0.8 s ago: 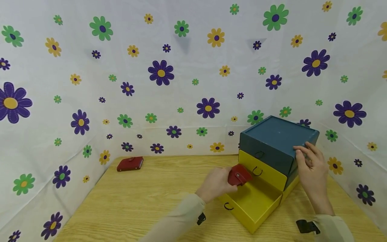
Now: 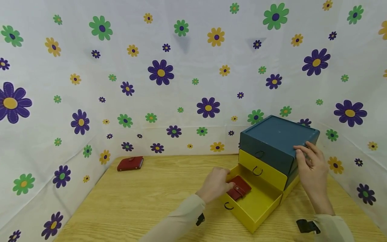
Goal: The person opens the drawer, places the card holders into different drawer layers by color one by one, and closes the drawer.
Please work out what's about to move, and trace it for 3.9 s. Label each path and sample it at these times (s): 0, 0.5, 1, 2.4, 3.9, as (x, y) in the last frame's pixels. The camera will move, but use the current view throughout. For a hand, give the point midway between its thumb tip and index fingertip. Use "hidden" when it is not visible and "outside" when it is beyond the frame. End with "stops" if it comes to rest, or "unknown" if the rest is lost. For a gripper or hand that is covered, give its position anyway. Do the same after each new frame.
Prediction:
left hand: (223, 175) (215, 171) (200, 169) (150, 166) (133, 169)

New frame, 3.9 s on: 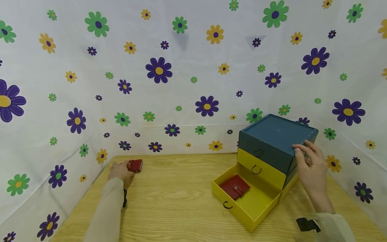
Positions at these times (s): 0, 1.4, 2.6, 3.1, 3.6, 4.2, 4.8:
red leather card holder: (133, 166) (132, 170) (151, 163) (174, 162) (192, 164) (209, 168) (227, 176)
left hand: (130, 168) (129, 171) (148, 161) (169, 161) (187, 163) (203, 167) (219, 175)

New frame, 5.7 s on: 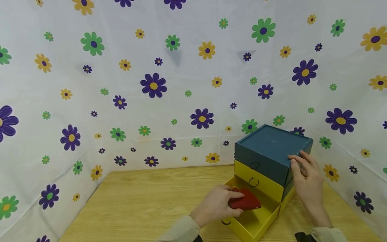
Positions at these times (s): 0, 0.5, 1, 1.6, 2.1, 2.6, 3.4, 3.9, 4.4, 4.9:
red leather card holder: (234, 201) (234, 201) (234, 201) (234, 201) (234, 201) (234, 201) (234, 201) (234, 201) (235, 196) (238, 193)
red leather card holder: (245, 200) (251, 205) (253, 209) (253, 214) (252, 213) (252, 213) (252, 213) (252, 213) (256, 209) (258, 205)
left hand: (235, 198) (242, 202) (243, 205) (238, 199) (226, 202) (222, 207) (221, 218) (220, 220) (225, 217) (230, 212)

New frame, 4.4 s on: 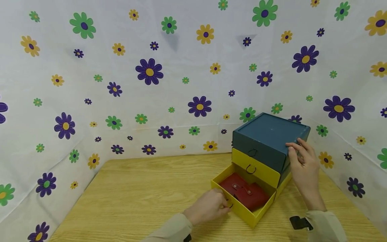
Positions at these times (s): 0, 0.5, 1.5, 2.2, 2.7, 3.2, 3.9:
red leather card holder: (233, 184) (236, 181) (240, 177) hidden hidden hidden hidden
red leather card holder: (252, 196) (254, 192) (257, 188) hidden hidden hidden hidden
yellow drawer with loop handle: (244, 196) (246, 193) (249, 190) (252, 188) (254, 186) stops
left hand: (221, 204) (226, 199) (233, 191) (235, 187) (238, 183) (241, 180) (242, 179)

